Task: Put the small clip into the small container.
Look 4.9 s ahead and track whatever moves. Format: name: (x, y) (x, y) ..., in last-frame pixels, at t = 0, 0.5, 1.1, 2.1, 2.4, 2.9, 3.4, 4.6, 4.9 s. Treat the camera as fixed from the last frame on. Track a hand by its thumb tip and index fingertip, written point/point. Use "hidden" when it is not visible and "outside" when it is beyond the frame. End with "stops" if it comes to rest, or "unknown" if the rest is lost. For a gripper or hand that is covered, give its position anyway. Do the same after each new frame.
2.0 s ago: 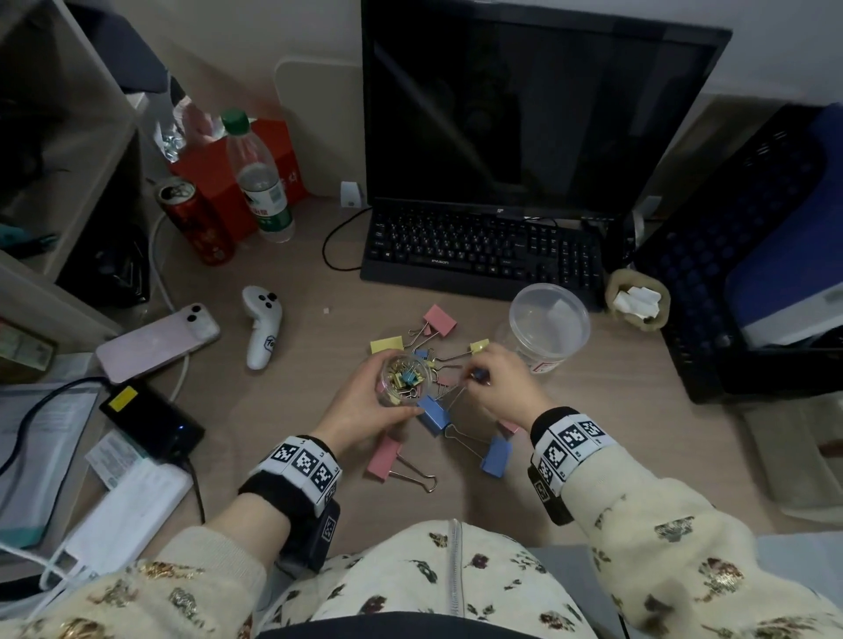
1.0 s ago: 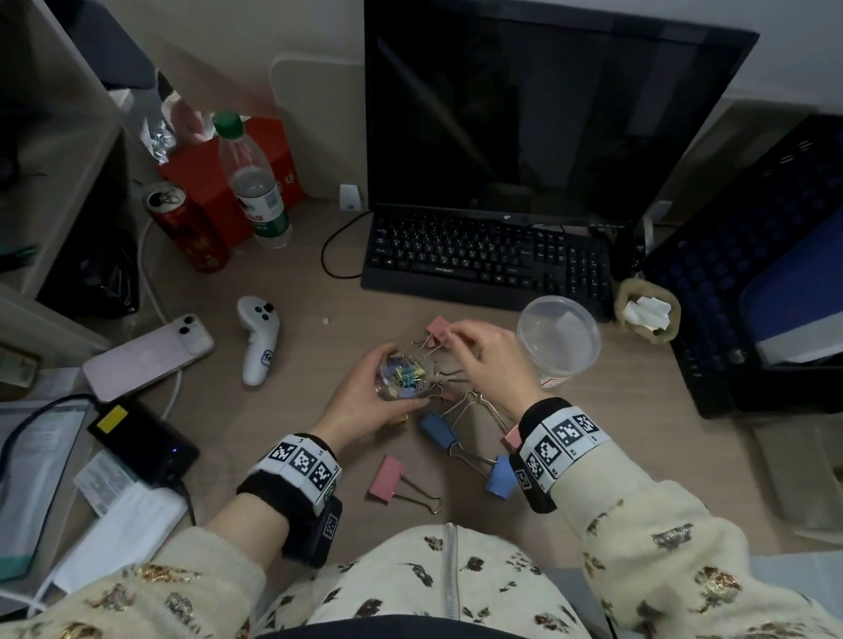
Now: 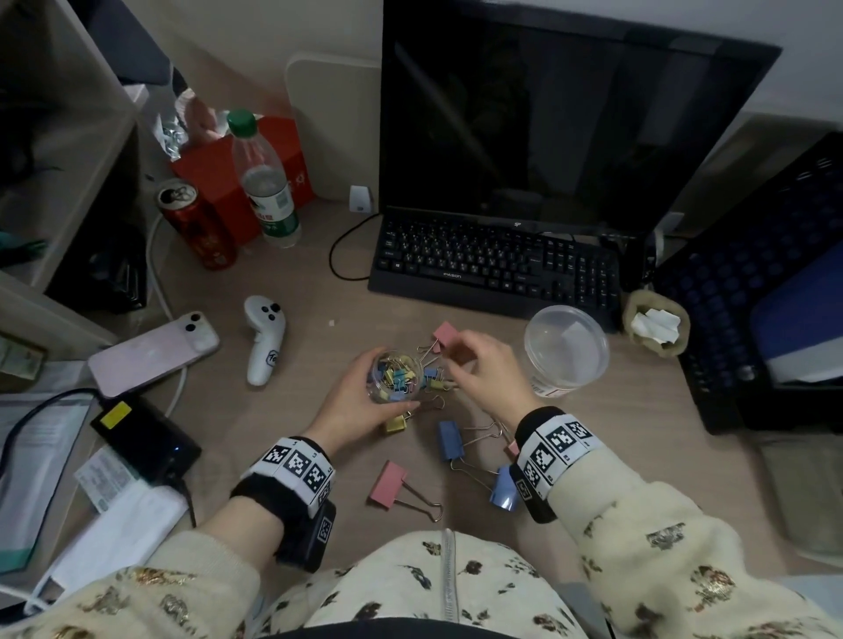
small clear container: (394, 377) (387, 371) (386, 375) (375, 375) (382, 374) (369, 370) (370, 375) (378, 375) (381, 371)
small blue binder clip: hidden hidden (431, 399) (428, 342) (384, 362) hidden hidden hidden hidden
left hand: (416, 407)/(390, 350) (417, 396)/(385, 342) (408, 400)/(379, 343) (401, 402)/(372, 348) (414, 400)/(396, 345) (393, 395)/(369, 344) (391, 401)/(369, 348) (403, 397)/(373, 343) (405, 396)/(374, 343)
right hand: (444, 361)/(445, 354) (446, 384)/(436, 357) (450, 382)/(440, 381) (424, 345)/(428, 341) (387, 356)/(385, 334) (412, 400)/(414, 366) (427, 382)/(427, 370) (452, 347)/(450, 341) (453, 354)/(455, 327)

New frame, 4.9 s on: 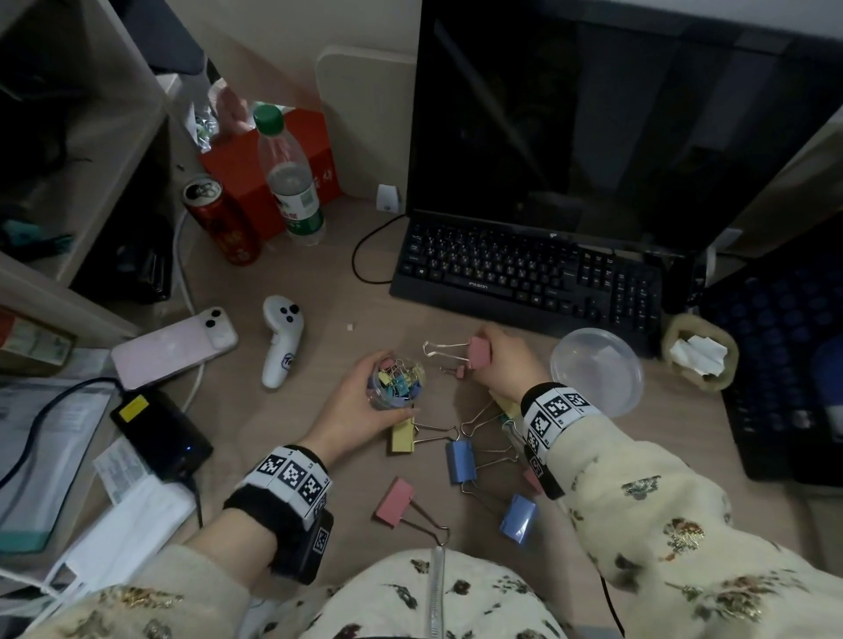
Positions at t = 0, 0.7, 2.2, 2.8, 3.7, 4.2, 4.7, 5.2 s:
small clear container: (395, 383) (381, 374) (409, 411) (416, 412) (376, 388) (385, 397) (374, 390) (344, 390)
left hand: (418, 413)/(391, 353) (404, 404)/(380, 351) (431, 448)/(415, 389) (439, 447)/(418, 385) (405, 417)/(370, 363) (408, 429)/(383, 372) (397, 424)/(375, 370) (368, 423)/(348, 368)
right hand: (472, 371)/(477, 341) (463, 394)/(459, 382) (532, 463)/(545, 439) (493, 432)/(496, 397) (488, 442)/(505, 415) (490, 436)/(500, 427) (422, 398)/(419, 380) (423, 443)/(423, 419)

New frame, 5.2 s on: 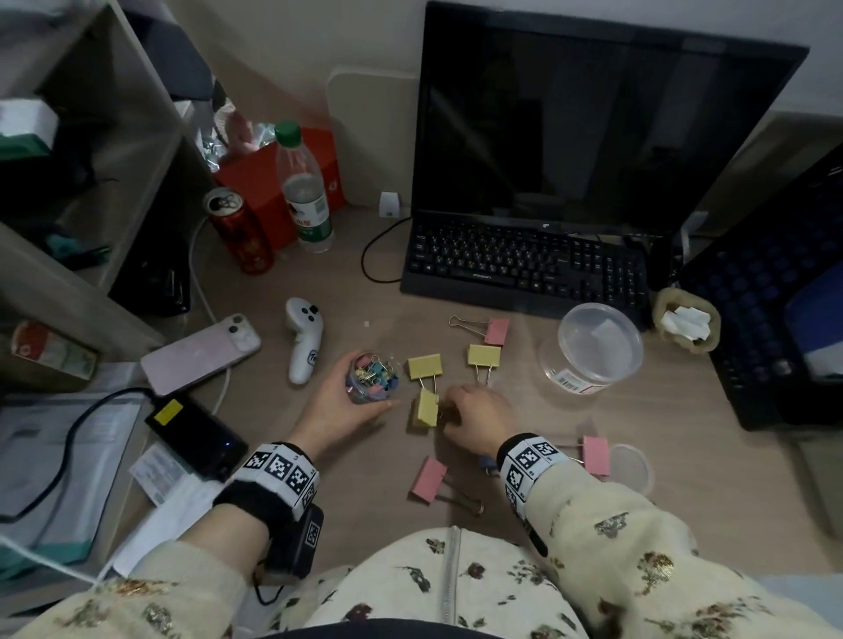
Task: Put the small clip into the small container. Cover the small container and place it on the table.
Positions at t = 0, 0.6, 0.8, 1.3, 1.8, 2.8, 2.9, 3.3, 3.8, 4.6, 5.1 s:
small clear container: (371, 378) (380, 380) (389, 383) (458, 384) (477, 383) (500, 367) (504, 364) (521, 359) (538, 353) (572, 344) (573, 345)
small clear lid: (628, 469) (628, 469) (628, 469) (630, 447) (603, 458) (509, 359) (512, 358) (526, 348) (537, 341) (568, 334) (573, 339)
large yellow binder clip: (427, 408) (417, 411) (409, 419) stops
left hand: (397, 406)/(372, 358) (404, 409)/(380, 360) (410, 411)/(389, 360) (475, 413)/(457, 361) (492, 416)/(473, 360) (513, 400)/(514, 350) (520, 396)/(519, 346) (545, 381)/(540, 352) (559, 383)/(555, 343) (585, 384)/(585, 317) (565, 373)/(584, 319)
right hand: (448, 423)/(445, 403) (446, 416)/(445, 405) (462, 411)/(459, 397) (615, 437)/(636, 429) (588, 450)/(607, 446) (512, 386)/(507, 355) (513, 384)/(511, 350) (521, 354)/(517, 316) (540, 348)/(517, 320) (535, 348)/(557, 286) (541, 351)/(566, 292)

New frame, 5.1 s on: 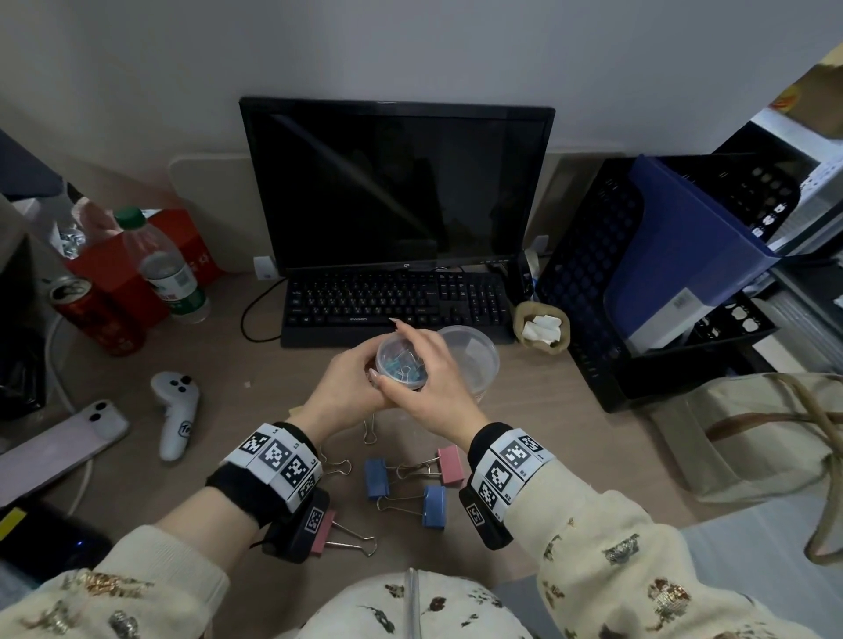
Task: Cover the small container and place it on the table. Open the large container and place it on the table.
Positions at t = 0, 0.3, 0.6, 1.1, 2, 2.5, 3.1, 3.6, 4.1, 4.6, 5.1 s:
small clear container: (400, 365) (401, 368) (401, 370) (386, 373) (326, 345) (297, 349) (307, 360) stops
small clear lid: (402, 360) (402, 365) (402, 366) (387, 367) (328, 342) (296, 346) (307, 357) stops
large clear container: (468, 362) (468, 362) (468, 362) (468, 362) (468, 362) (468, 362) (468, 362) (454, 370) (443, 387) (443, 387) (378, 368)
large clear lid: (469, 357) (469, 357) (469, 357) (469, 357) (469, 357) (469, 357) (469, 357) (456, 360) (444, 374) (444, 376) (389, 349)
left hand: (408, 392)/(414, 341) (410, 397)/(414, 346) (411, 393)/(412, 349) (397, 403)/(388, 348) (350, 368)/(319, 339) (315, 373)/(282, 346) (328, 388)/(289, 345) (313, 423)/(275, 375) (318, 432)/(275, 381) (330, 430)/(293, 378) (396, 420)/(347, 323)
right hand: (377, 375)/(397, 320) (377, 379)/(397, 324) (377, 379)/(397, 328) (364, 382)/(388, 336) (420, 340)/(433, 312) (422, 353)/(445, 321) (415, 355)/(433, 320) (422, 381)/(454, 333) (409, 414)/(443, 344) (418, 413)/(442, 342) (356, 359)/(403, 318)

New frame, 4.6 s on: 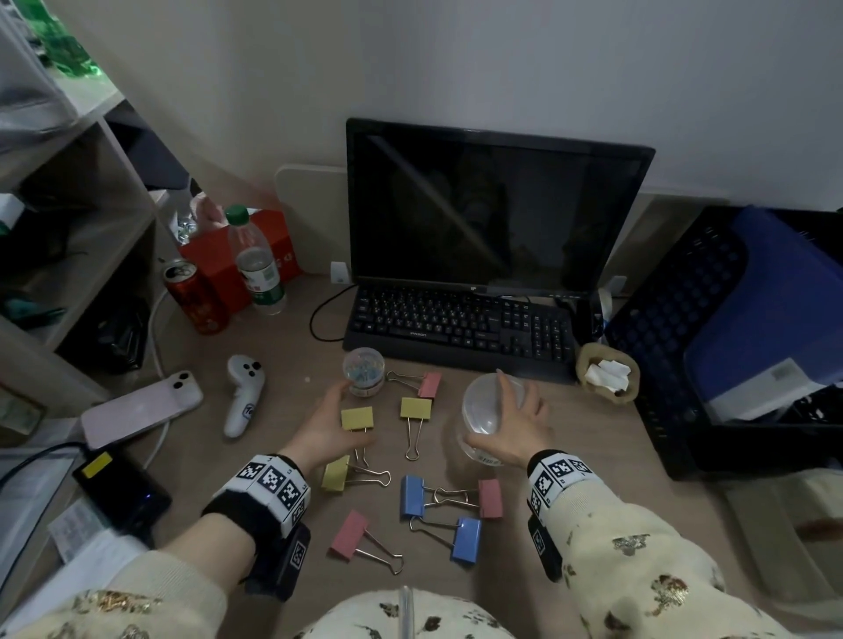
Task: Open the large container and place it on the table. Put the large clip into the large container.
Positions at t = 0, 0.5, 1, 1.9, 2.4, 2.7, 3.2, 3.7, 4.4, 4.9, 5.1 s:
large clear container: (493, 416) (433, 387) (431, 391) (453, 411) (448, 393) (431, 393) (436, 411) (443, 402) (412, 396) (374, 387) (370, 385)
large clear lid: (497, 406) (448, 370) (441, 377) (470, 404) (504, 397) (536, 427) (517, 417) stops
large pink binder clip: (490, 498) (490, 498) (490, 498) (490, 498) (490, 498) (490, 498) (490, 498) (490, 498) (490, 498) (496, 495) (498, 462)
left hand: (377, 438)/(350, 381) (443, 443)/(410, 338) (448, 443)/(423, 352) (462, 465)/(446, 358) (465, 444)/(427, 350) (454, 436)/(410, 359) (456, 456)/(414, 374) (460, 452)/(422, 366) (387, 373)/(389, 363) (349, 368)/(347, 356) (344, 367)/(341, 362)
right hand: (464, 439)/(500, 371) (415, 375)/(465, 341) (416, 394)/(449, 334) (446, 401)/(486, 348) (480, 416)/(514, 349) (503, 448)/(545, 393) (522, 458)/(544, 435) (511, 394)/(506, 385) (472, 405)/(466, 399) (486, 505)/(492, 478) (486, 474)/(502, 451)

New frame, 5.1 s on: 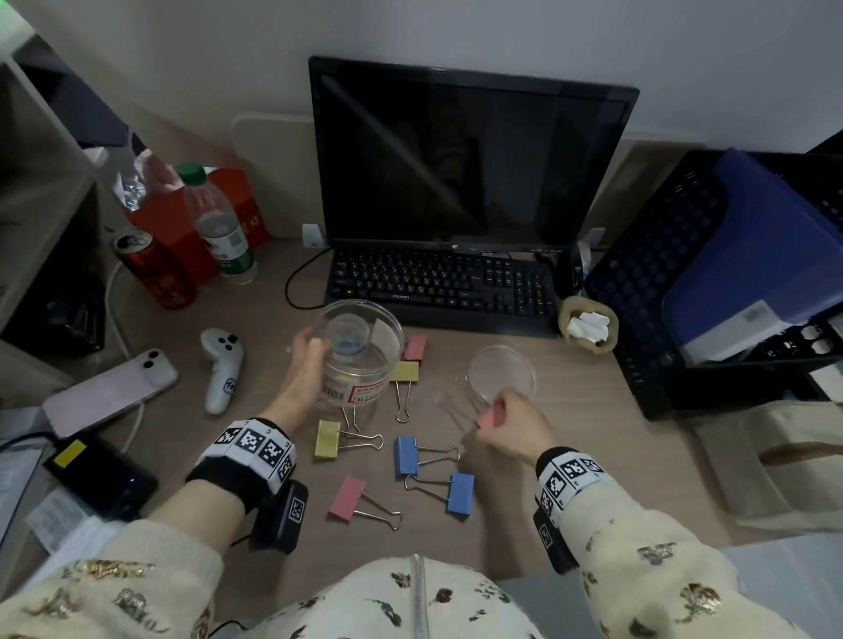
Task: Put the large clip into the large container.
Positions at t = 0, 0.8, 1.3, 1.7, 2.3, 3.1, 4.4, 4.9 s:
large clear container: (357, 352) (377, 432) (367, 393) (370, 374) (376, 369) (392, 390) (319, 392) (350, 385)
large pink binder clip: (414, 348) (414, 348) (414, 348) (415, 347) (436, 364) (391, 389) (342, 407) (369, 401)
large pink binder clip: (489, 418) (397, 409) (373, 381) (376, 360) (381, 354) hidden (315, 382) (347, 377)
large pink binder clip: (346, 498) (346, 498) (346, 498) (346, 498) (346, 498) (346, 498) (350, 477) (426, 358)
left hand: (329, 334)/(324, 330) (363, 368)/(385, 368) (339, 352)/(361, 354) (343, 344)/(359, 343) (362, 336)/(365, 335) (361, 358)/(363, 351) (281, 378)/(298, 361) (316, 366)/(330, 352)
right hand: (477, 430)/(492, 407) (402, 403)/(382, 385) (439, 361)/(432, 339) (430, 368)/(415, 334) (435, 374)/(442, 366) (384, 405)/(391, 401) (389, 474)/(390, 466) (454, 349)/(465, 362)

